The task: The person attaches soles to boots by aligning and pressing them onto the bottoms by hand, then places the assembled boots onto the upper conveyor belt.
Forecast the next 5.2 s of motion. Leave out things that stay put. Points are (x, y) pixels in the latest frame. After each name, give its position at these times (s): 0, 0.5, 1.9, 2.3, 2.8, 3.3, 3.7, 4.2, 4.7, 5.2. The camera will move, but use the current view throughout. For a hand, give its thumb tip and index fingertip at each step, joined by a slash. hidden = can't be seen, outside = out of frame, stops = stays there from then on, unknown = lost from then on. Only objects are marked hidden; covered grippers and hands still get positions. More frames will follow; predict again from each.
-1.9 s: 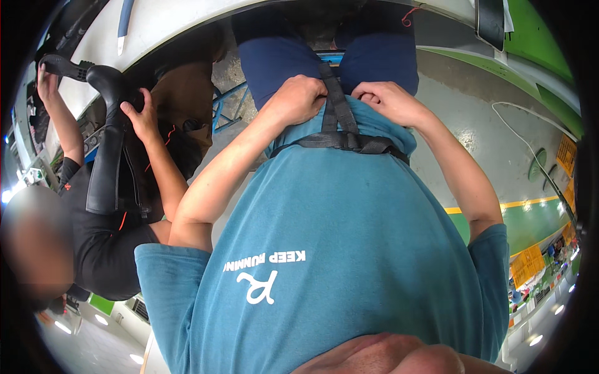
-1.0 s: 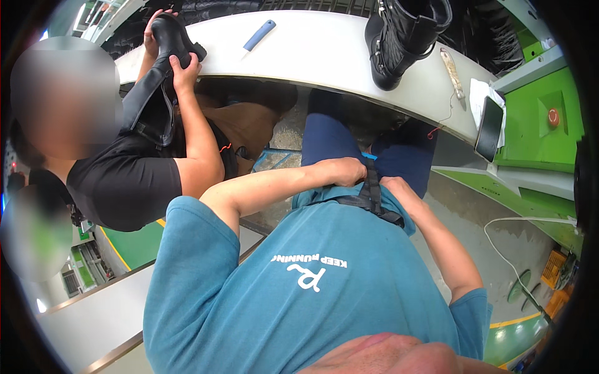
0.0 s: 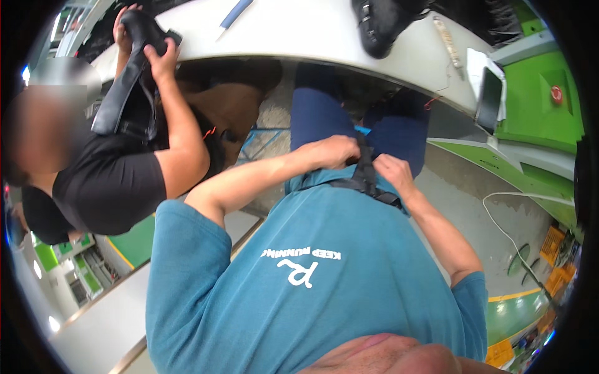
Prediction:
left hand: (347, 165)/(357, 161) (345, 164)/(352, 162) (316, 117)/(319, 116) (334, 129)/(334, 127) (343, 158)/(345, 152) (343, 160)/(345, 154) (340, 156)/(343, 151) (309, 103)/(309, 90) (330, 140)/(341, 137) (339, 145)/(349, 150)
right hand: (376, 171)/(375, 167) (372, 173)/(371, 168) (395, 145)/(391, 145) (383, 151)/(381, 149) (369, 163)/(363, 156) (361, 167)/(360, 160) (363, 153)/(362, 149) (420, 112)/(408, 106) (406, 147)/(387, 131) (383, 157)/(366, 148)

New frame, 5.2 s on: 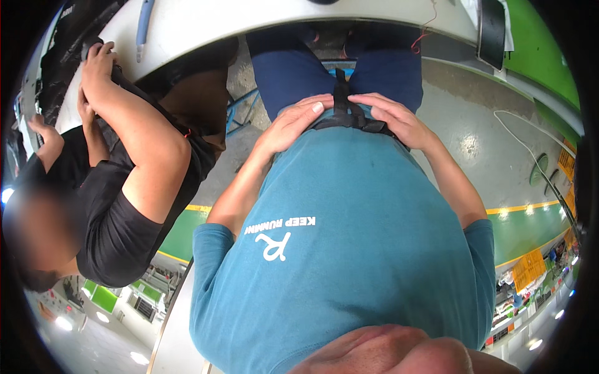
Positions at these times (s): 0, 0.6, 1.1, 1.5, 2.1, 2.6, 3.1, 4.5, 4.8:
tall black buckled boot: hidden hidden hidden outside outside outside (441, 22) hidden hidden
left hand: (320, 107)/(334, 105) (324, 85)/(327, 76) unknown
right hand: (373, 110)/(352, 99) (365, 88)/(355, 71) (350, 14)/outside (307, 4)/outside outside outside outside outside outside

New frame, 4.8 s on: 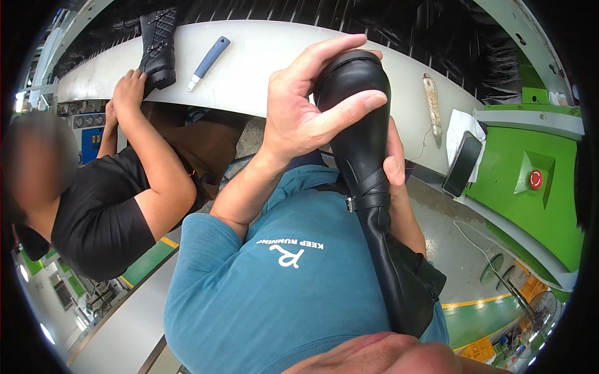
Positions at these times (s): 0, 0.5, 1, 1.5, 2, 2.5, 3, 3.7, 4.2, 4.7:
tall black buckled boot: (376, 196) (384, 209) (389, 227) (399, 200) (375, 195) (376, 192) (370, 106) (321, 114) stops
black rubber sole: (354, 55) (359, 63) (361, 67) (357, 74) (364, 104) (365, 109) (359, 170) (348, 150) stops
left hand: (374, 96)/(362, 41) (380, 110)/(372, 56) (381, 112)/(373, 64) (346, 115)/(317, 48) (338, 155)/(334, 97) (342, 149)/(341, 107) (316, 170)/(318, 114) (341, 160)/(339, 124) (347, 160)/(346, 121) (349, 154)/(347, 125)
right hand: (390, 159)/(359, 105) (393, 161)/(360, 109) (398, 163)/(370, 114) (377, 147)/(407, 122) (414, 141)/(421, 122) (417, 146)/(415, 120) (427, 119)/(424, 111) (361, 156)/(363, 136) (364, 150)/(363, 135) (355, 155)/(353, 112)

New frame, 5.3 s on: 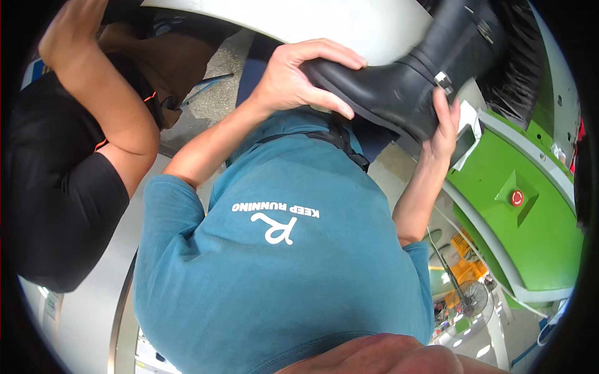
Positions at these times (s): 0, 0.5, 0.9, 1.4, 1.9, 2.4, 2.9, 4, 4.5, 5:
tall black buckled boot: (431, 75) (479, 141) outside (451, 55) (461, 64) (433, 66) (373, 64) (404, 63) (361, 31) (352, 42)
black rubber sole: (373, 118) (399, 153) (435, 135) (477, 112) (478, 111) (457, 111) (367, 104) (408, 115) (328, 69) (322, 75)
left hand: (342, 121)/(359, 73) (396, 150)/(416, 94) (491, 142)/(544, 151) (436, 93)/(474, 45) (439, 103)/(475, 54) (403, 84)/(442, 49) (340, 88)/(355, 44) (373, 113)/(397, 47) (303, 70)/(284, 26) (330, 75)/(337, 40)
right hand: (435, 93)/(441, 74) (489, 165)/(510, 145) (465, 116)/(498, 76) (491, 130)/(483, 80) (495, 130)/(483, 81) (432, 122)/(482, 90) (383, 111)/(408, 96) (405, 125)/(475, 64) (356, 95)/(374, 69) (350, 84)/(358, 74)

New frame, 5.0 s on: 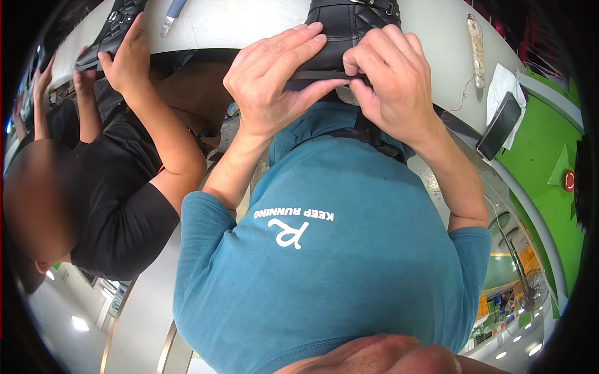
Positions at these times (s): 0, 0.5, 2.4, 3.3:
black rubber sole: (323, 77) (339, 67) hidden hidden
right hand: (358, 77)/(357, 65) (356, 74)/(369, 37) (402, 51)/(407, 47) (394, 54)/(399, 57)

